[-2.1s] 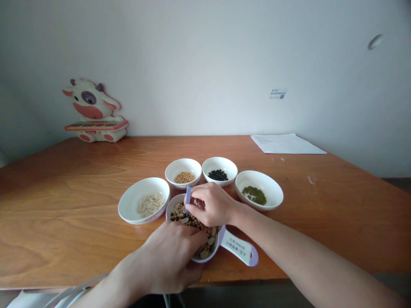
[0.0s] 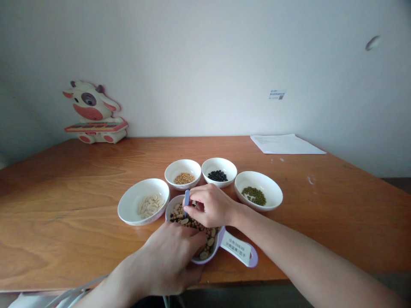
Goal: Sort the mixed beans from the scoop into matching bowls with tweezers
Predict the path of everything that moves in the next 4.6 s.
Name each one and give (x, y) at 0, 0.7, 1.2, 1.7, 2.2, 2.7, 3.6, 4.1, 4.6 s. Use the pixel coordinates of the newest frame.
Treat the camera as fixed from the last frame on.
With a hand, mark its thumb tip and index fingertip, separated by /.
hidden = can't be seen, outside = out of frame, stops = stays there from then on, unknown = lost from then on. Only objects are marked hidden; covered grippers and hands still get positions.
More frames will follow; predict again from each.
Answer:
light purple tweezers: (186, 202) (191, 196) (227, 153) (223, 158) (197, 198) (195, 199) (198, 201) (204, 200) (209, 208)
left hand: (195, 264)/(201, 255) (193, 267)/(195, 261) (192, 268)/(194, 262) (199, 268)/(197, 261) (208, 254)/(201, 250) (201, 264)/(203, 255) (203, 257)/(203, 247) (206, 271)/(206, 263) (221, 263)/(218, 245)
right hand: (186, 208)/(194, 214) (190, 201)/(196, 209) (223, 157)/(226, 167) (219, 163)/(221, 169) (197, 203)/(198, 209) (195, 205)/(197, 209) (193, 206)/(192, 209) (200, 204)/(196, 206) (207, 214)/(202, 217)

